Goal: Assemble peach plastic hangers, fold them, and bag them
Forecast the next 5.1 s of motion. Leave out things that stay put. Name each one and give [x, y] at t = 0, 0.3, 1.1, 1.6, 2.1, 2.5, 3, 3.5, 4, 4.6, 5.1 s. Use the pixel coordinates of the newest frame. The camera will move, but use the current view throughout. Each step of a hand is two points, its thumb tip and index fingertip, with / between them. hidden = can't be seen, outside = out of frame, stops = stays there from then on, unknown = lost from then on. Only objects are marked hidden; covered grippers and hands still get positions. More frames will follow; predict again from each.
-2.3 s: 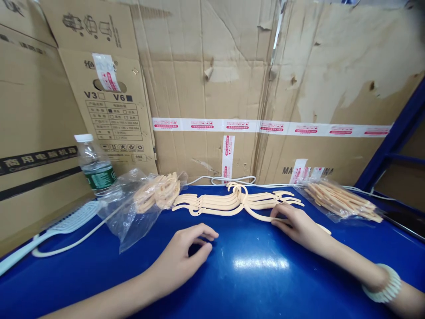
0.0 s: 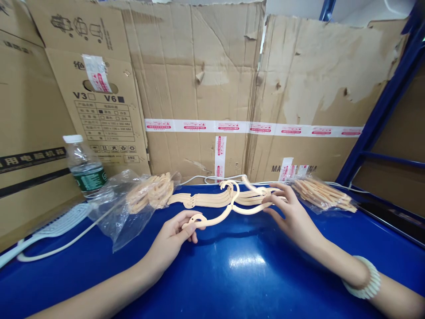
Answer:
peach folding plastic hanger: [231, 206] [228, 202] [234, 244] [227, 245] [231, 242] [230, 236] [232, 253] [229, 255] [225, 254] [219, 247] [219, 246]
left hand: [202, 222]/[204, 218] [199, 218]/[201, 214] [204, 221]/[202, 213] [208, 226]/[204, 218] [212, 255]/[225, 231] [210, 249]/[222, 227] [213, 266]/[229, 240] [206, 252]/[219, 239] [206, 257]/[214, 253] [203, 248]/[211, 245] [201, 247]/[207, 248]
right hand: [267, 205]/[264, 206] [262, 208]/[263, 198] [259, 215]/[263, 211] [255, 259]/[232, 232] [259, 269]/[233, 229] [258, 261]/[235, 227] [249, 254]/[227, 241] [251, 242]/[240, 240] [253, 263]/[230, 247] [251, 271]/[228, 240] [254, 285]/[230, 237]

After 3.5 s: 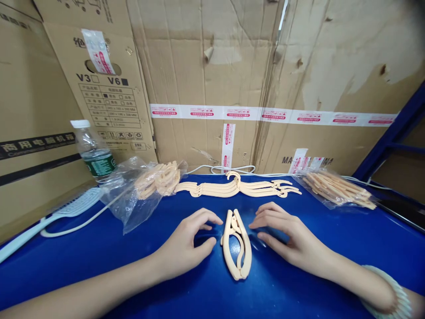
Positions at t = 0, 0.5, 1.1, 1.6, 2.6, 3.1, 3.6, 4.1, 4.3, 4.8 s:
peach folding plastic hanger: [236, 245] [231, 243] [226, 236] stops
left hand: [212, 240]/[225, 229] [212, 245]/[220, 241] [210, 236]/[217, 233] [207, 235]/[213, 236] [202, 232]/[208, 233] stops
right hand: [259, 234]/[248, 231] [260, 254]/[237, 237] [258, 261]/[235, 230] [260, 275]/[237, 227] [260, 252]/[243, 229] [274, 204]/[265, 190] [273, 206]/[264, 196] [273, 205]/[263, 197] [273, 204]/[264, 198] [273, 204]/[266, 200]

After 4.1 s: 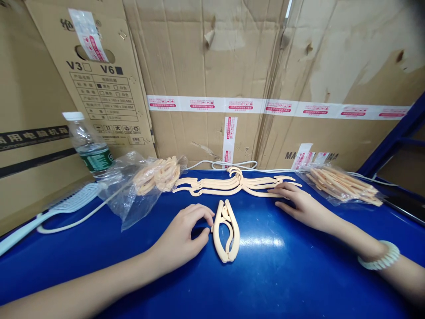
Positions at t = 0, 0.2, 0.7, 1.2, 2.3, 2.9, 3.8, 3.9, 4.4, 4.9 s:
peach folding plastic hanger: [241, 186] [241, 187] [242, 188] [243, 184] [236, 186] [235, 183] [238, 198] [239, 208] [237, 231] [239, 228]
left hand: [204, 229]/[211, 230] [204, 228]/[211, 229] [204, 228]/[211, 229] [203, 223]/[210, 215] [209, 209]/[212, 202] [209, 207]/[212, 206] [206, 203]/[204, 207] [208, 206]/[205, 207] [216, 214]/[211, 203] [219, 222]/[215, 213]
right hand: [275, 201]/[265, 194] [275, 201]/[265, 195] [276, 200]/[268, 196] [275, 197]/[278, 200] [278, 200]/[272, 197] [286, 194]/[278, 183] [287, 190]/[279, 187] [285, 191]/[278, 189] [262, 220]/[256, 218] [263, 239]/[243, 219]

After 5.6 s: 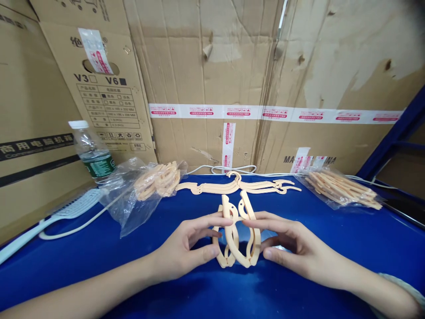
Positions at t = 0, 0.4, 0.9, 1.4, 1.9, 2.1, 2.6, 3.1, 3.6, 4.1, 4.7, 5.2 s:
peach folding plastic hanger: [224, 240] [224, 240] [224, 240] [225, 237] [224, 232] [223, 231] [218, 226] [216, 223] stops
peach folding plastic hanger: [242, 230] [243, 233] [243, 230] [252, 221] [252, 231] [251, 232] [244, 226] [240, 222] stops
left hand: [222, 248]/[235, 224] [224, 249]/[236, 226] [223, 249]/[234, 227] [216, 243]/[234, 225] [224, 268]/[241, 264] [225, 264]/[240, 263] [219, 253]/[235, 257] [218, 249]/[230, 258] [220, 255]/[232, 249] [219, 254]/[233, 246] [216, 252]/[227, 252] [215, 247]/[225, 250]
right hand: [263, 251]/[242, 223] [266, 261]/[246, 225] [268, 263]/[247, 229] [267, 247]/[248, 214] [260, 260]/[243, 222] [259, 261]/[244, 226] [260, 251]/[240, 236] [262, 243]/[243, 234] [261, 278]/[236, 239] [261, 289]/[234, 235] [270, 208]/[259, 195] [269, 207]/[263, 192]

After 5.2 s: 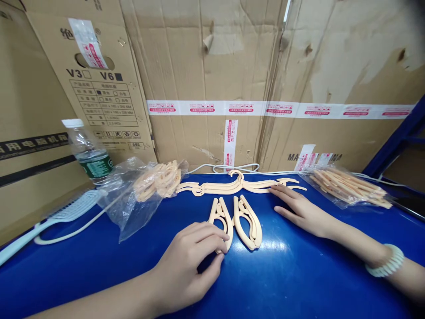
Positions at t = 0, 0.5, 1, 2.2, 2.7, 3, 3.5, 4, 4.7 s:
peach folding plastic hanger: [242, 186] [242, 186] [247, 183] [238, 195] [236, 193] [243, 203] [239, 246] [236, 248] [246, 245]
left hand: [219, 252]/[231, 256] [220, 252]/[232, 256] [211, 229]/[219, 224] [211, 214]/[215, 208] [211, 214]/[212, 208] [211, 214]/[205, 201] [219, 219]/[213, 206] [222, 233]/[215, 222] [229, 257]/[235, 231]
right hand: [275, 207]/[268, 191] [274, 205]/[267, 192] [277, 198]/[278, 201] [286, 202]/[281, 198] [283, 202]/[279, 190] [284, 199]/[281, 190] [267, 224]/[269, 224] [271, 264]/[252, 239] [275, 265]/[251, 235]

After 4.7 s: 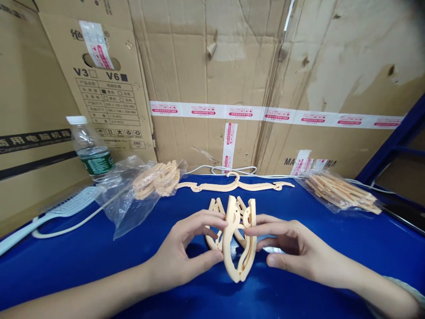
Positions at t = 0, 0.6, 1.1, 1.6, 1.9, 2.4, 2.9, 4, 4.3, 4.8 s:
peach folding plastic hanger: [213, 223] [213, 223] [213, 223] [213, 223] [213, 223] [215, 219] [209, 214] stops
peach folding plastic hanger: [242, 222] [242, 222] [242, 222] [242, 222] [242, 222] [241, 222] [232, 215] stops
peach folding plastic hanger: [239, 241] [239, 236] [241, 240] [276, 219] [268, 224] [265, 225] [255, 217] stops
left hand: [223, 253]/[230, 229] [226, 257]/[234, 222] [226, 268]/[238, 226] [221, 269]/[234, 226] [224, 279]/[245, 242] [229, 297]/[245, 245] [224, 276]/[236, 236] [206, 242]/[225, 241] [205, 242]/[215, 249] [206, 242]/[213, 250]
right hand: [266, 262]/[245, 234] [267, 259]/[245, 231] [271, 271]/[247, 237] [271, 213]/[262, 205] [271, 240]/[255, 207] [267, 250]/[253, 207] [257, 236]/[247, 208] [264, 216]/[253, 206] [265, 215]/[255, 209] [270, 206]/[264, 200]

